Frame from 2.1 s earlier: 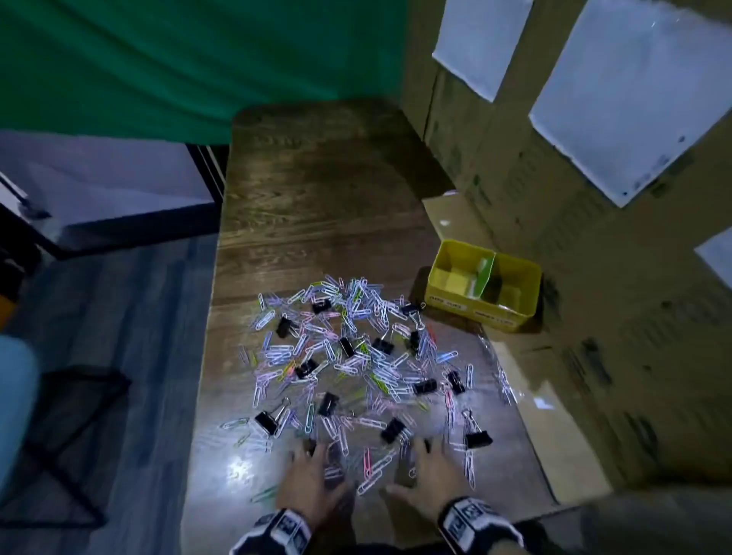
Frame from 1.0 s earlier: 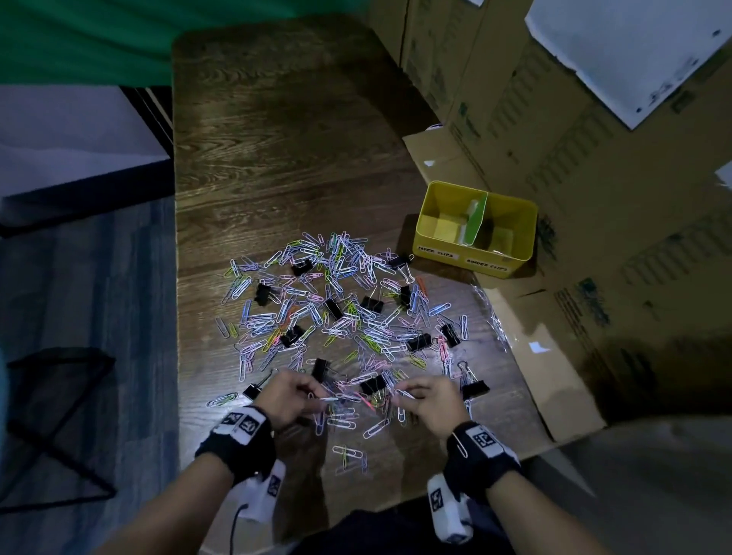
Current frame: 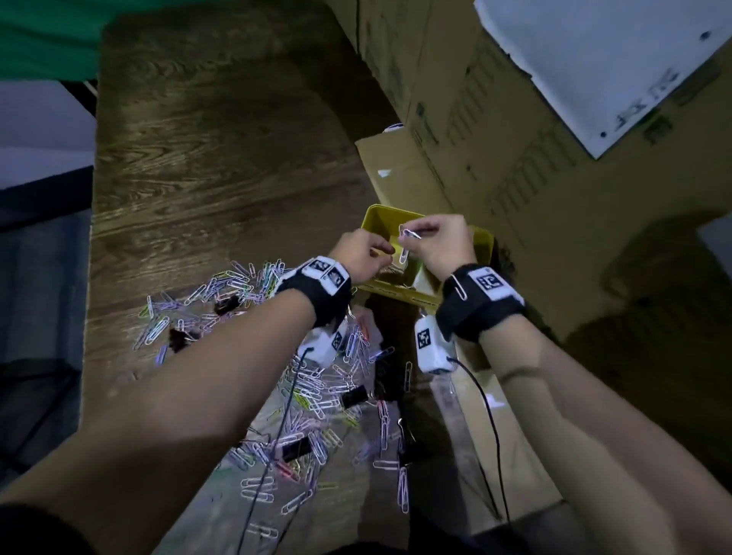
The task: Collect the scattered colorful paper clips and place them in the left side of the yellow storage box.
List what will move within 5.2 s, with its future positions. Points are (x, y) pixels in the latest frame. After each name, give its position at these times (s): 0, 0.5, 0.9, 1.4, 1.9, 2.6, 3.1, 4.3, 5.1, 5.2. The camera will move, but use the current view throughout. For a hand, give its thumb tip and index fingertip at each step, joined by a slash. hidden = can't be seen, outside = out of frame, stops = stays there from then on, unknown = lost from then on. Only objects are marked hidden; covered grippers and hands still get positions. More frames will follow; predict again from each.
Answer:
black binder clip: (413, 453) (413, 453) (412, 449) (411, 444) (458, 381) stops
black binder clip: (353, 396) (346, 397) (340, 399) (333, 400) hidden hidden (287, 398) stops
black binder clip: (387, 389) (385, 391) (383, 393) (348, 369) (310, 343) (301, 340) stops
bunch of paper clips: hidden hidden hidden hidden hidden hidden (394, 377) (419, 304) (379, 276) hidden
left hand: (390, 257)/(393, 252) (389, 412)/(388, 359) (378, 398)/(390, 383) (343, 386)/(349, 378) (286, 377)/(312, 363) (389, 397)/(397, 351) (375, 411)/(384, 387) (389, 255)/(382, 248) (345, 351)/(344, 330) (345, 353)/(345, 334)
right hand: (396, 237)/(402, 229) (371, 289)/(369, 280) (407, 468)/(401, 428) (409, 447)/(407, 433) (445, 387)/(447, 377) (377, 442)/(410, 376) (395, 411)/(392, 376) (416, 305)/(428, 282) (371, 279)/(362, 269) (366, 311)/(352, 303)

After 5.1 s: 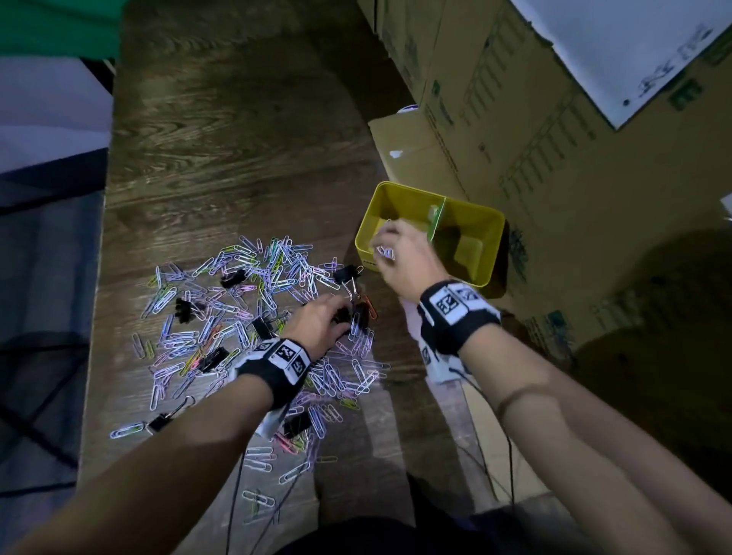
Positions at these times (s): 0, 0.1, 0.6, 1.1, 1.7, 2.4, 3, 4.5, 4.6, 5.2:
bunch of paper clips: hidden hidden hidden hidden (348, 375) (402, 218) hidden hidden hidden hidden
bunch of paper clips: hidden hidden hidden hidden (368, 383) (406, 258) (384, 233) hidden hidden hidden
bunch of paper clips: hidden hidden hidden hidden hidden hidden hidden hidden (339, 389) (328, 332)
bunch of paper clips: hidden hidden hidden hidden hidden hidden hidden hidden (360, 386) (379, 352)
left hand: (348, 327)/(349, 307) (348, 329)/(349, 310) (317, 346)/(330, 327) (353, 393)/(364, 352) (344, 372)/(344, 376) (399, 227)/(398, 225) (343, 404)/(347, 406) (344, 387)/(350, 371) (343, 385)/(343, 376) (334, 342)/(331, 339)
right hand: (377, 254)/(369, 244) (371, 286)/(357, 278) (357, 385)/(348, 351) (357, 417)/(373, 347) (376, 385)/(372, 374) (408, 268)/(417, 249) (388, 237)/(386, 221) (367, 391)/(357, 386) (362, 387)/(359, 387) (366, 363)/(374, 351)

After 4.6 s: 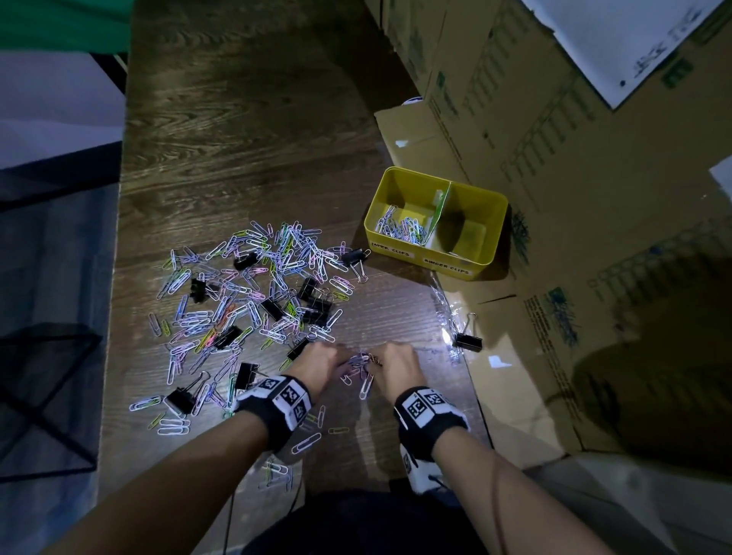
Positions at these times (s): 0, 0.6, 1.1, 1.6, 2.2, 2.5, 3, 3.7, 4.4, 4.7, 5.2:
bunch of paper clips: (349, 365) (340, 307) (409, 202) hidden hidden hidden hidden hidden hidden hidden hidden
bunch of paper clips: (368, 362) (388, 327) (434, 198) (390, 207) hidden hidden hidden hidden hidden hidden hidden
bunch of paper clips: hidden hidden hidden hidden hidden hidden hidden (335, 375) (346, 239) (398, 208) hidden
bunch of paper clips: hidden hidden hidden hidden hidden hidden hidden hidden (379, 315) (411, 240) (400, 211)
left hand: (353, 360)/(352, 353) (346, 316)/(343, 314) (411, 218)/(408, 210) (365, 302)/(389, 292) (333, 383)/(356, 354) (336, 395)/(347, 374) (333, 372)/(345, 350) (326, 375)/(342, 357) (357, 255)/(360, 249) (398, 214)/(401, 207) (350, 274)/(358, 274)
right hand: (370, 363)/(368, 363) (375, 337)/(383, 327) (420, 207)/(431, 195) (393, 212)/(395, 189) (355, 404)/(371, 351) (366, 389)/(357, 364) (367, 384)/(358, 370) (369, 385)/(359, 375) (376, 328)/(377, 316) (406, 242)/(411, 234) (402, 217)/(402, 203)

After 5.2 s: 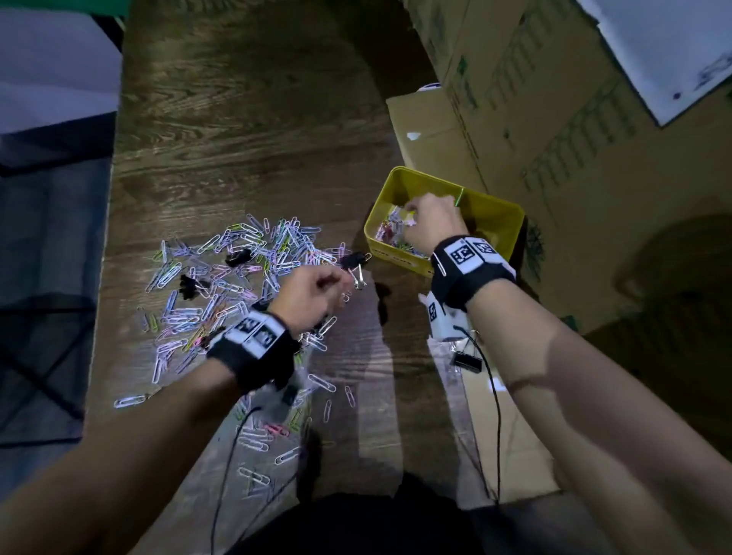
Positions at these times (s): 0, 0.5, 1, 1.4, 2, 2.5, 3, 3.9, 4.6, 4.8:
black binder clip: (232, 380) (232, 380) (232, 380) (232, 380) (232, 380) (232, 380) (232, 380) hidden (261, 355) (262, 353)
black binder clip: hidden hidden (237, 374) (221, 356) stops
bunch of paper clips: hidden hidden hidden hidden hidden hidden (292, 385) (404, 218) hidden hidden
bunch of paper clips: hidden hidden hidden hidden hidden hidden (321, 386) (417, 193) hidden hidden
left hand: (344, 286)/(353, 287) (270, 431)/(277, 403) (243, 381)/(260, 353) (220, 478)/(233, 467) (295, 436)/(299, 423) (301, 413)/(312, 395) (292, 389)/(296, 375) (398, 225)/(403, 215) (270, 373)/(273, 342) (258, 359)/(269, 342)
right hand: (406, 225)/(407, 208) (295, 375)/(294, 373) (222, 505)/(220, 497) (300, 414)/(300, 404) (313, 427)/(330, 398) (327, 411)/(320, 387) (332, 385)/(335, 382) (408, 199)/(414, 195) (396, 226)/(393, 214) (321, 267)/(315, 252)

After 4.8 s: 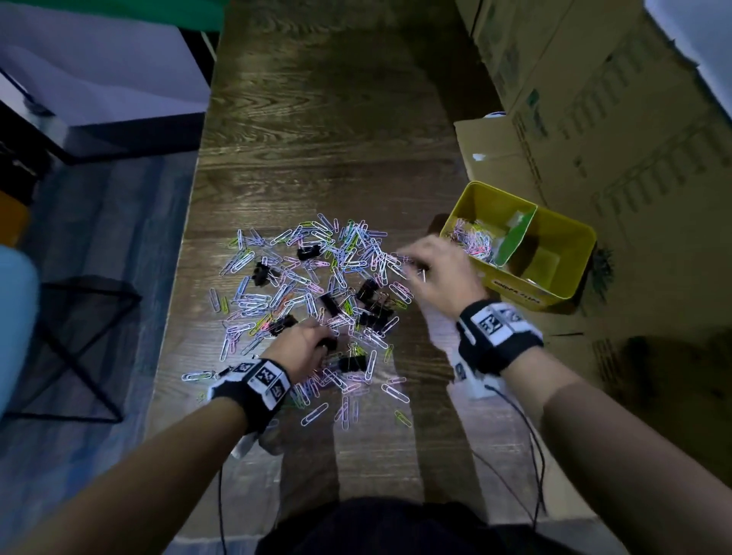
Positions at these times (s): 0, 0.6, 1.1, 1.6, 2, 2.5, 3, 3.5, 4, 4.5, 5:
black binder clip: (327, 343) (295, 363) (295, 363) (295, 363) (295, 363) (295, 363) (315, 359) (323, 346) stops
black binder clip: (352, 363) (367, 321) (406, 309) (405, 301) stops
bunch of paper clips: hidden hidden hidden hidden hidden hidden hidden (340, 378) (323, 340) (424, 214) hidden
bunch of paper clips: hidden hidden hidden hidden hidden hidden hidden (364, 379) (377, 354) (466, 261) (487, 212)
left hand: (324, 349)/(334, 334) (228, 358)/(232, 345) (265, 370)/(254, 349) (278, 417)/(265, 405) (237, 436)/(230, 430) (321, 410)/(320, 409) (338, 403)/(344, 377) (329, 383)/(334, 371) (326, 349)/(327, 343) (425, 209)/(429, 204) (465, 269)/(467, 261)
right hand: (405, 264)/(398, 250) (373, 320)/(364, 313) (402, 320)/(394, 299) (373, 415)/(386, 415) (387, 414)/(397, 415) (360, 417)/(362, 385) (353, 406)/(356, 369) (385, 388)/(371, 361) (380, 360)/(378, 348) (466, 276)/(469, 258) (492, 217)/(486, 210)

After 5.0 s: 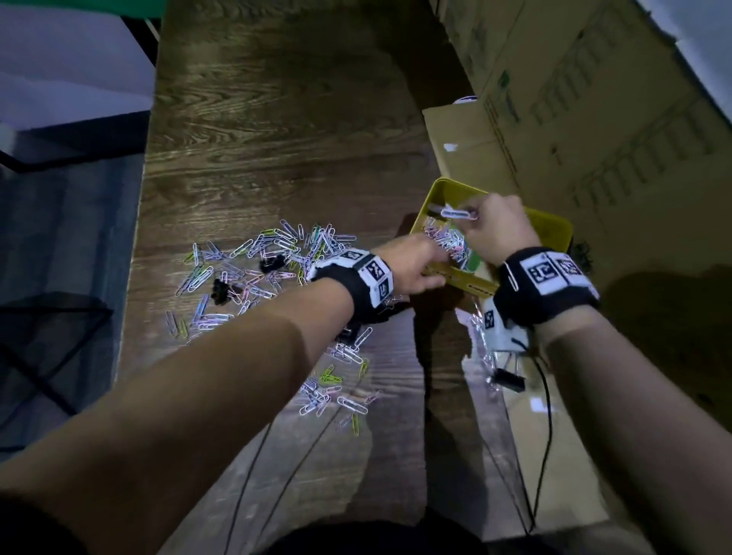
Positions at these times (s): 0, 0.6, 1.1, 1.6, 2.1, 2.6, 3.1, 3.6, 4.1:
yellow storage box: (489, 241) (483, 282) stops
black binder clip: (290, 370) (290, 370) (289, 359) (280, 351) stops
bunch of paper clips: hidden hidden hidden hidden hidden (313, 406) (319, 399) (325, 355) (446, 269)
bunch of paper clips: hidden hidden hidden hidden hidden (331, 402) (346, 393) (396, 347) (474, 245)
left hand: (438, 276)/(440, 266) (314, 318)/(318, 310) (290, 373)/(293, 355) (238, 404)/(249, 393) (316, 415)/(305, 370) (316, 423)/(317, 397) (309, 409)/(314, 411) (329, 371)/(319, 363) (446, 275)/(445, 265)
right hand: (463, 219)/(456, 210) (438, 289)/(439, 276) (321, 406)/(307, 395) (352, 423)/(366, 422) (317, 434)/(334, 364) (340, 406)/(334, 396) (334, 405)/(336, 388) (381, 359)/(386, 342) (450, 253)/(462, 245)

